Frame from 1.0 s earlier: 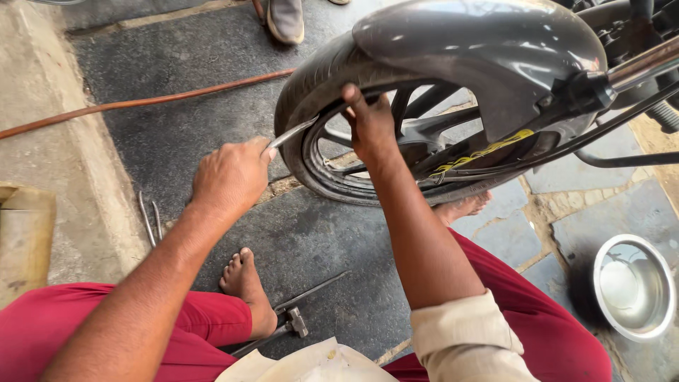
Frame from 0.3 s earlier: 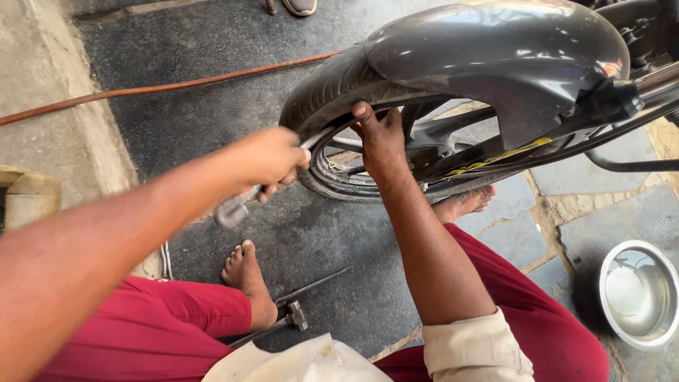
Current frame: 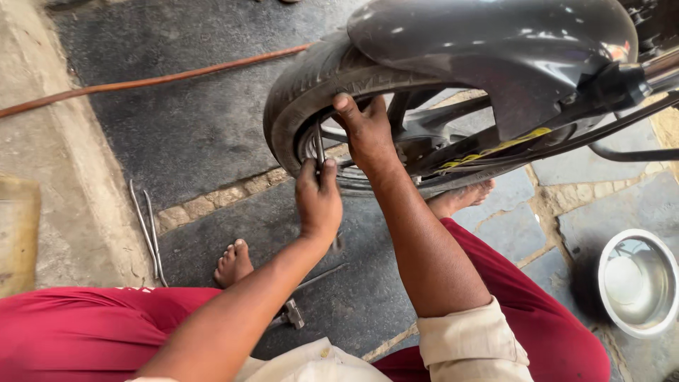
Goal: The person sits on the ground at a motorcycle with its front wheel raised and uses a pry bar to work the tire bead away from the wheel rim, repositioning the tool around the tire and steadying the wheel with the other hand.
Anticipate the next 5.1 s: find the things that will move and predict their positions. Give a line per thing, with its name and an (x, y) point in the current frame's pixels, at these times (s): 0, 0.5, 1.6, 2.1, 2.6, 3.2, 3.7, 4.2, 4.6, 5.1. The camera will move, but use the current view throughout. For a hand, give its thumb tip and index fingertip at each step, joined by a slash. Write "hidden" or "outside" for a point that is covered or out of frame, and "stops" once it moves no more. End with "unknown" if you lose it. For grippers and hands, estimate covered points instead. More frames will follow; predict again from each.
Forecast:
metal pry bar: (324, 178) (330, 167) (237, 177) (233, 176) (391, 197) (277, 220) stops
motorcycle front wheel with tire: (408, 129) (407, 127) (391, 131) (389, 138) (396, 134) (405, 132) (405, 134) (404, 134) stops
left hand: (330, 159)/(330, 173) (345, 155)/(346, 160) (255, 166)/(250, 170) (277, 168)/(269, 175) (383, 170)/(392, 180) (322, 131)/(259, 85) (318, 108)/(270, 86) (342, 159)/(329, 149) (359, 190)/(359, 190) (357, 193)/(358, 192)
right hand: (342, 98)/(350, 88) (348, 105)/(348, 85) (298, 131)/(324, 112) (299, 129)/(324, 115) (305, 129)/(324, 110) (369, 205)/(373, 182) (370, 213)/(374, 197) stops

